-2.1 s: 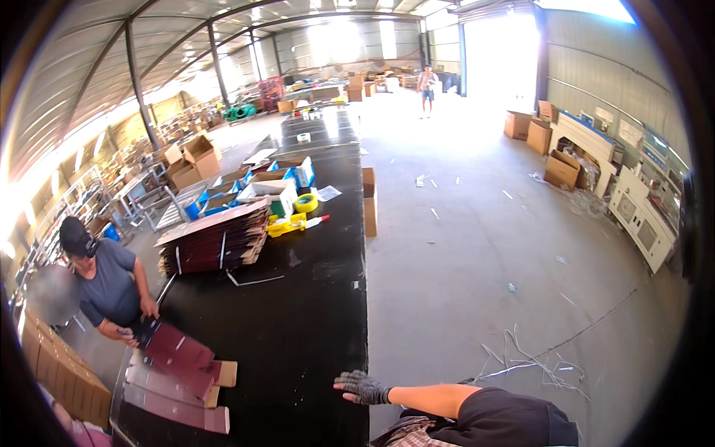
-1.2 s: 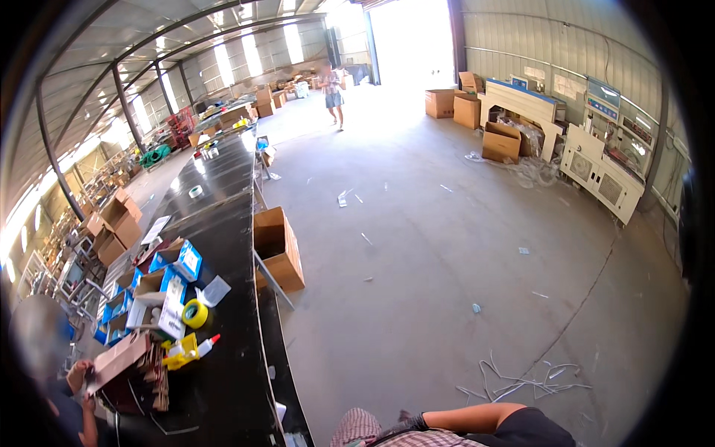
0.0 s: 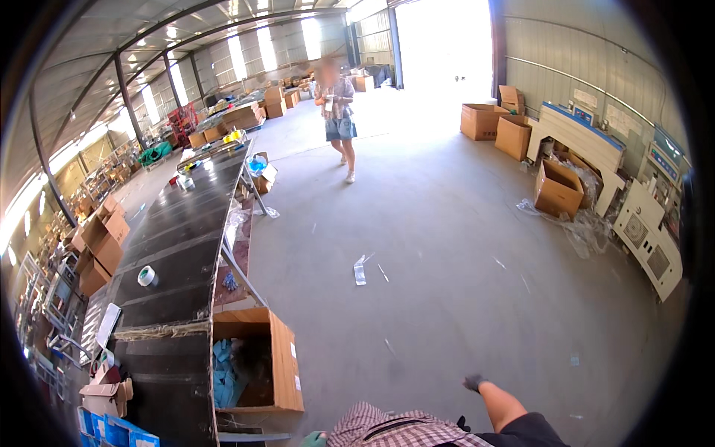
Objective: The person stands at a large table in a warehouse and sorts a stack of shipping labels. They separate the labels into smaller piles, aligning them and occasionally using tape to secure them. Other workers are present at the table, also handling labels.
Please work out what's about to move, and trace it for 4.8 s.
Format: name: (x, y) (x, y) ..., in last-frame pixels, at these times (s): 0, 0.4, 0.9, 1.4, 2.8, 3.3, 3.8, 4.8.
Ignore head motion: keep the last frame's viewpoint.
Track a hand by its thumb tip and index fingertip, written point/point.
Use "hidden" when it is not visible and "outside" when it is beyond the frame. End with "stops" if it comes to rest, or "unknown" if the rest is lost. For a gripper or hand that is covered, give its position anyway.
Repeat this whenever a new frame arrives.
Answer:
left hand: (326, 435)/(324, 433) (304, 349)/(302, 350) (304, 235)/(306, 237) (279, 243)/(278, 245) (239, 228)/(230, 229) (242, 219)/(233, 222) (243, 220)/(235, 223) unknown
right hand: (461, 382)/(464, 382) (398, 317)/(400, 318) (446, 330)/(449, 331) (337, 212)/(340, 214) (256, 186)/(253, 188) (251, 179)/(248, 180) (240, 191)/(240, 192) (232, 173)/(237, 172)

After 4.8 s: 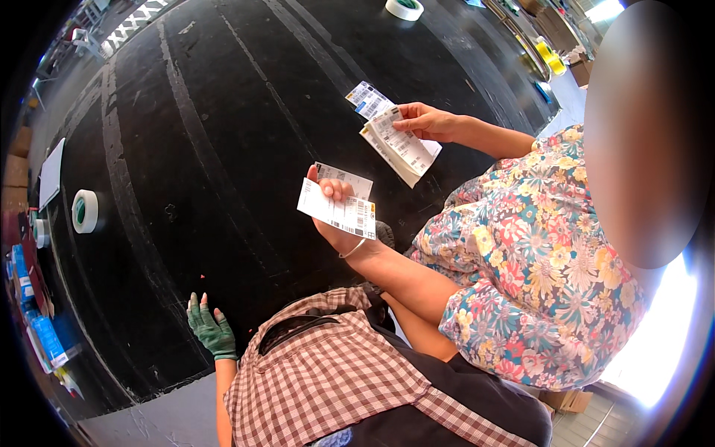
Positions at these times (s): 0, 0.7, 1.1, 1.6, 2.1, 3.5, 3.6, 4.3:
shipping label with blue header: (371, 103) (371, 103) (371, 103) (371, 103) (371, 103) hidden hidden (213, 211)
right hand: (341, 178)/(347, 197) (312, 182)/(290, 179) (351, 240)/(341, 226) (265, 178)/(265, 178) (256, 197)/(253, 197) (292, 147)/(247, 148) (276, 146)/(228, 148) (358, 233)/(356, 216)

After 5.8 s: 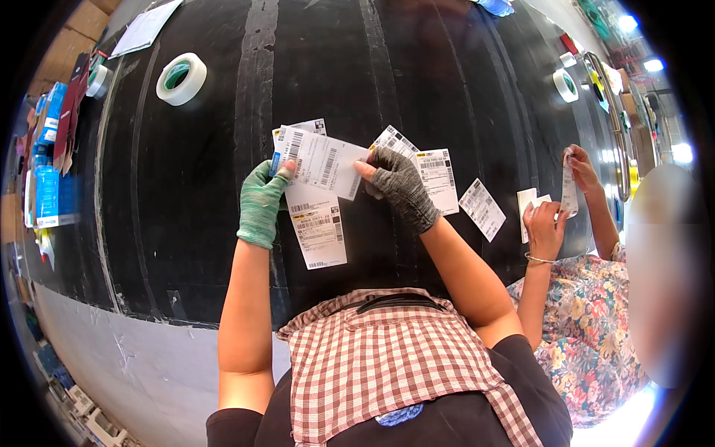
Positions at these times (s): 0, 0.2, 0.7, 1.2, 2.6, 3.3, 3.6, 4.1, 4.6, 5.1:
shipping label with blue header: (322, 161) (324, 161) (349, 153) (337, 151) stops
long shipping label with yellow corner: (304, 168) (304, 168) (288, 163) (288, 168) (281, 169) (276, 170) (274, 165) (256, 170) (308, 192) (312, 191)
shipping label with yellow corner: (320, 235) (320, 235) (314, 232) (317, 235) (343, 243) (342, 238) (338, 233) (351, 227) (374, 192) (373, 189)
left hand: (293, 161)/(292, 170) (282, 163)/(285, 168) (271, 165)/(271, 164) (269, 170)/(274, 170) (295, 179)/(310, 181) (293, 180)/(304, 180) (290, 176)/(300, 173) (260, 173)/(270, 159) (283, 187)/(305, 178) (286, 186)/(305, 179)
right hand: (359, 164)/(356, 168) (365, 170)/(360, 176) (380, 174)/(370, 176) (352, 200)/(349, 202) (337, 213)/(327, 224) (341, 205)/(338, 206) (335, 215)/(332, 209) (353, 210)/(347, 211) (390, 181)/(376, 180) (389, 177)/(378, 180)

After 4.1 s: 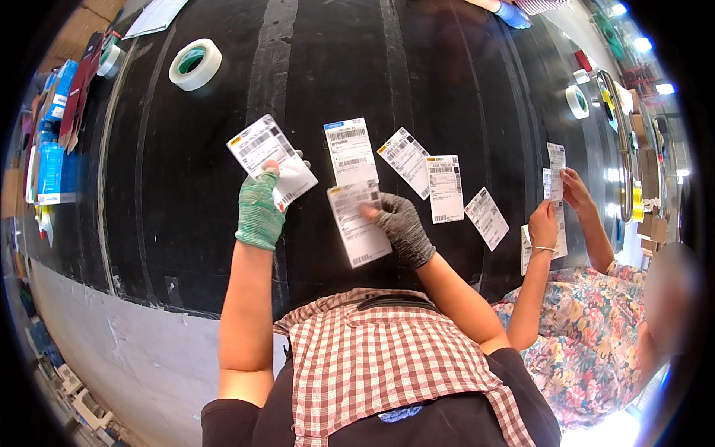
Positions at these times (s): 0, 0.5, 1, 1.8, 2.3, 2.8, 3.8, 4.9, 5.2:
long shipping label with yellow corner: (271, 160) (321, 186) (325, 185) (191, 249) (177, 305) (221, 259) (295, 126) (272, 130) (272, 130)
shipping label with yellow corner: (360, 223) (385, 191) (384, 188) (249, 313) (282, 351) (316, 278) (341, 211) (328, 154) (370, 108)
left hand: (276, 162)/(285, 150) (297, 179)/(318, 172) (300, 178)/(319, 173) (176, 265)/(190, 252) (168, 322)/(172, 305) (204, 261)/(219, 256) (279, 121)/(274, 117) (308, 186)/(303, 156) (327, 190)/(324, 158)
right hand: (363, 206)/(357, 207) (401, 180)/(387, 180) (401, 177)/(389, 179) (248, 313)/(221, 289) (289, 342)/(281, 339) (320, 266)/(318, 254) (356, 197)/(350, 186) (342, 137)/(339, 123) (382, 98)/(386, 100)

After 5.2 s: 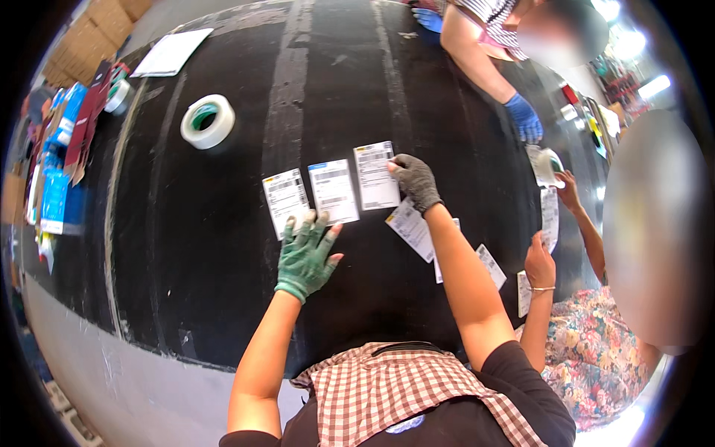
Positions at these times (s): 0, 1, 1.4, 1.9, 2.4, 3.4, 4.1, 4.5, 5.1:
left hand: (340, 256)/(337, 226) (323, 249)/(315, 220) (314, 244)/(310, 216) stops
right hand: (388, 166)/(391, 166) (476, 306)/(476, 302) (470, 327)/(469, 324) (464, 328)/(464, 324) (466, 329)/(469, 322) stops

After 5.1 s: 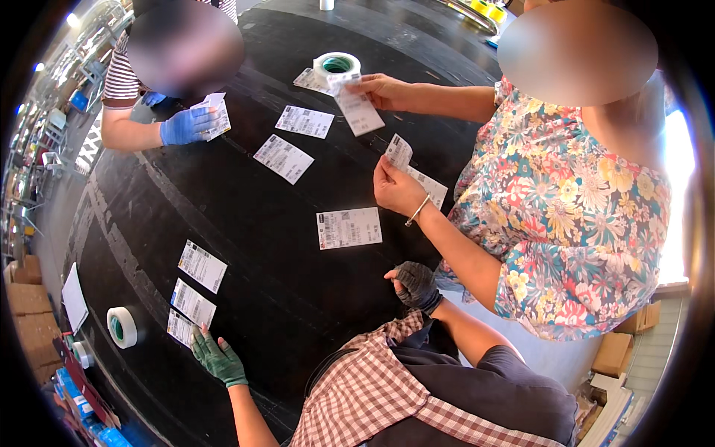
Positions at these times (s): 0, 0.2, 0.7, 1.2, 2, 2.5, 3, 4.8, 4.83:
long shipping label with yellow corner: (183, 329) (183, 329) (183, 329) (183, 329) (186, 326) (186, 325) (185, 323) (150, 345) (151, 345)
left hand: (218, 338)/(201, 326) (218, 339)/(201, 326) (219, 339)/(202, 327) (220, 339)/(202, 329) (219, 337)/(201, 331) (220, 333)/(200, 328) (220, 331)/(200, 326) (169, 358)/(171, 349) (172, 361)/(174, 350)
right hand: (395, 279)/(391, 277) (396, 280)/(392, 278) (398, 281)/(393, 279) (400, 279)/(395, 277) (401, 274)/(398, 273) (403, 272)/(400, 271) (376, 269)/(374, 268) (221, 353)/(222, 352) (215, 345)/(217, 350)

